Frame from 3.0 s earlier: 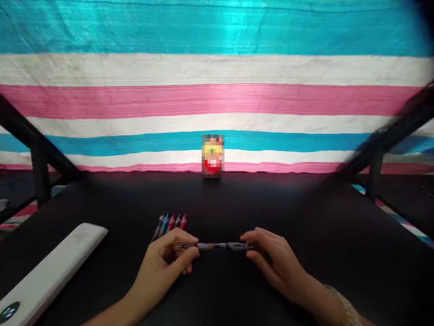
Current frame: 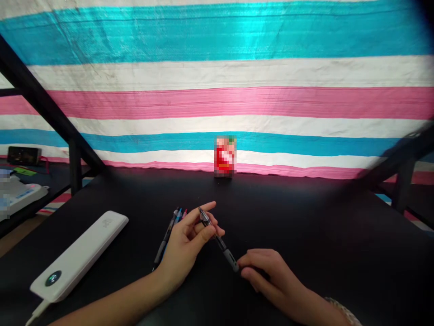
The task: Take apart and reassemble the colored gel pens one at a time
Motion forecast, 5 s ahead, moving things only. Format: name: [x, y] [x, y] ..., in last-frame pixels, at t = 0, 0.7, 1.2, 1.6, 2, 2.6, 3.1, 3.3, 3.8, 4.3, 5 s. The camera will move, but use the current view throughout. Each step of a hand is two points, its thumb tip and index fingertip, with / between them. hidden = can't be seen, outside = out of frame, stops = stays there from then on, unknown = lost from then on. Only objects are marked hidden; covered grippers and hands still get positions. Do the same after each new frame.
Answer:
grey gel pen: [220, 241] [211, 253] [210, 250] [208, 246] [195, 221] [192, 243] [191, 243] [194, 243] [239, 245] [249, 251] [249, 250]
grey gel pen: [165, 240] [165, 240] [165, 240] [165, 240] [165, 240] [165, 240] [165, 240] [167, 239] [213, 243] [220, 250] [214, 252]
blue gel pen: [178, 216] [178, 216] [178, 216] [178, 216] [178, 216] [178, 216] [178, 216] [171, 244] [220, 246] [228, 252] [227, 253]
pink gel pen: [184, 214] [184, 214] [184, 214] [184, 214] [184, 214] [184, 214] [184, 214] [177, 243] [225, 245] [233, 251] [233, 254]
grey gel pen: [191, 215] [191, 215] [191, 215] [191, 215] [191, 215] [191, 215] [191, 215] [183, 242] [230, 244] [238, 251] [238, 253]
blue gel pen with pink top: [197, 217] [197, 217] [197, 217] [197, 217] [197, 217] [197, 217] [197, 217] [188, 243] [235, 244] [244, 252] [244, 251]
left hand: [215, 224]/[213, 205] [216, 225]/[213, 212] [214, 222]/[211, 210] [212, 218]/[208, 207] [200, 198]/[195, 184] [209, 222]/[208, 213] [172, 298]/[196, 244] [183, 283]/[205, 251] [239, 280]/[252, 248] [250, 290]/[259, 248] [195, 211]/[192, 202]
right hand: [240, 268]/[237, 277] [252, 249]/[245, 255] [253, 249]/[246, 254] [253, 249]/[246, 254] [253, 248]/[246, 252] [253, 247]/[247, 251] [254, 247]/[247, 252] [255, 245]/[248, 248] [263, 229]/[255, 233] stops

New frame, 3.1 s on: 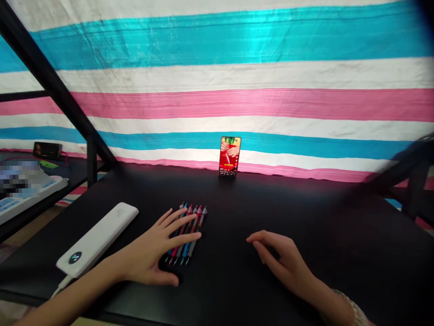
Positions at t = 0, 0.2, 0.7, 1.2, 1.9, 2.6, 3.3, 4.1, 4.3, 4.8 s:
grey gel pen: [196, 235] [199, 235] [242, 240] [251, 247] stops
grey gel pen: [173, 226] [174, 229] [216, 236] [222, 242] [217, 244] [217, 244] [218, 225] [232, 232] stops
blue gel pen: [176, 231] [179, 231] [222, 236] [229, 243] [229, 246] stops
pink gel pen: [181, 234] [184, 233] [227, 237] [234, 244] [235, 248] stops
grey gel pen: [186, 235] [188, 234] [234, 240] [242, 246] stops
blue gel pen with pink top: [191, 235] [193, 235] [237, 239] [246, 246] stops
left hand: [177, 283]/[200, 236] [187, 271]/[209, 243] [240, 273]/[254, 244] [250, 282]/[261, 243] [200, 206]/[198, 197] [201, 214]/[193, 228] [206, 220]/[216, 223] [215, 231]/[223, 226] stops
right hand: [255, 242]/[249, 246] [256, 240]/[249, 243] [264, 226]/[257, 229] [264, 223]/[257, 228] [266, 225]/[259, 228] [264, 231]/[258, 232] [260, 239]/[251, 234] [259, 237]/[256, 248] [259, 237]/[261, 255] [261, 236]/[265, 255]

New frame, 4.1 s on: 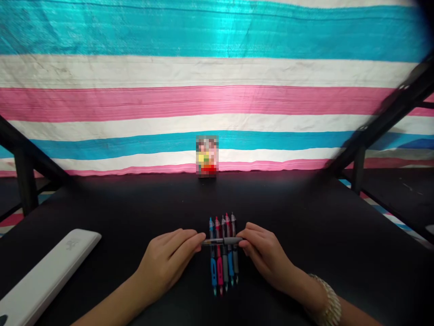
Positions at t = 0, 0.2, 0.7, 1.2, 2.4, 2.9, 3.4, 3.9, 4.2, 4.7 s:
grey gel pen: [214, 242] [213, 241] [213, 241] [213, 243] [215, 234] [214, 233] [214, 233] [214, 232] [211, 226] [212, 226]
left hand: [196, 244]/[204, 236] [196, 245]/[203, 235] [192, 244]/[201, 234] [186, 244]/[199, 237] [193, 239]/[194, 237] [193, 237]/[193, 236] [192, 235]/[193, 235] [189, 232]/[189, 234] [177, 226]/[177, 226] [176, 228]/[175, 228]
right hand: [241, 240]/[240, 251] [241, 241]/[245, 257] [243, 240]/[248, 257] [242, 242]/[237, 249] [244, 230]/[243, 242] [241, 232]/[244, 238] [240, 231]/[241, 236] [243, 231]/[247, 231] [253, 226]/[255, 228] [257, 225]/[261, 226]

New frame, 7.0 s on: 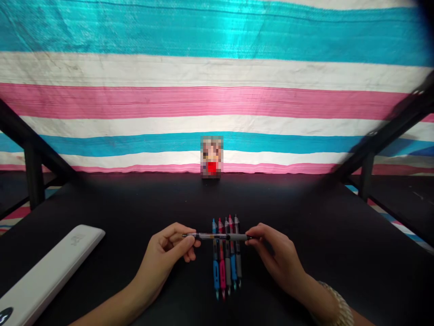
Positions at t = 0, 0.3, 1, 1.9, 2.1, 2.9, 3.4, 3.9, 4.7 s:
grey gel pen: [217, 236] [219, 238] [197, 243] [143, 269] [140, 270] [126, 261] [134, 262] [144, 255] [144, 255]
left hand: [195, 235]/[196, 235] [198, 240]/[198, 237] [191, 230]/[187, 225] [179, 219]/[175, 209] [178, 219]/[174, 210] [170, 215]/[165, 208] [164, 232]/[156, 221] [189, 237]/[196, 227] [203, 263]/[216, 252]
right hand: [251, 238]/[248, 241] [254, 239]/[250, 246] [242, 266]/[233, 257] [244, 249]/[235, 241] [243, 249]/[235, 242] [243, 251]/[235, 243] [242, 251]/[234, 244] [245, 247]/[235, 244] [236, 270]/[230, 264]

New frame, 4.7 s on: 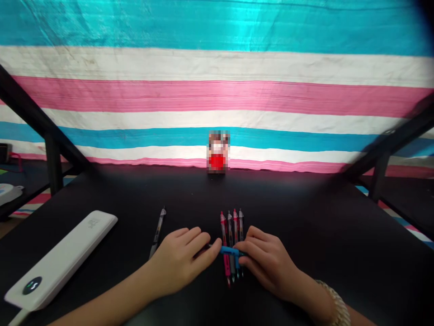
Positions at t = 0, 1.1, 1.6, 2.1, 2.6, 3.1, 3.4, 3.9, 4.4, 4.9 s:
blue gel pen: [213, 247] [213, 260] [214, 263] [219, 240] [218, 238] stops
left hand: [209, 250]/[221, 242] [217, 263]/[216, 254] [218, 263]/[216, 280] [206, 240]/[210, 240] [202, 238]/[208, 235] stops
right hand: [240, 259]/[234, 253] [238, 258]/[232, 255] [242, 256]/[234, 258] [247, 241]/[240, 242] [245, 241]/[245, 243] [248, 238]/[247, 251] [248, 237]/[247, 247] [247, 238]/[248, 246] [249, 232]/[247, 245] [245, 239]/[248, 242]

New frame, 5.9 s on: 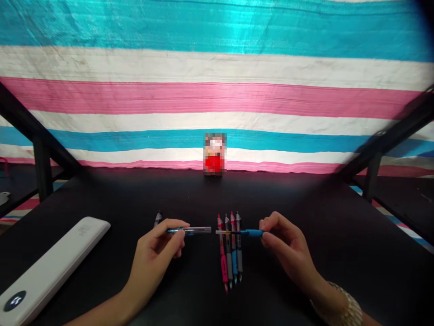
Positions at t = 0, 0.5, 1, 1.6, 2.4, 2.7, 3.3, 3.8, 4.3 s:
blue gel pen: [214, 231] [218, 236] [218, 245] [217, 239] [215, 242] [215, 243] [215, 243] [192, 232] [185, 255]
left hand: [183, 231]/[188, 229] [192, 236]/[196, 235] [206, 247]/[206, 242] [205, 240]/[205, 239] [205, 240]/[206, 240] [204, 239]/[206, 240] [202, 243]/[202, 239] [178, 210]/[181, 206] [189, 219]/[185, 210]
right hand: [263, 232]/[267, 236] [256, 238]/[261, 240] [251, 244]/[252, 252] [247, 244]/[245, 235] [249, 244]/[248, 251] [246, 251]/[247, 257] [244, 251]/[249, 267] [245, 255]/[234, 250] [245, 254]/[235, 249]

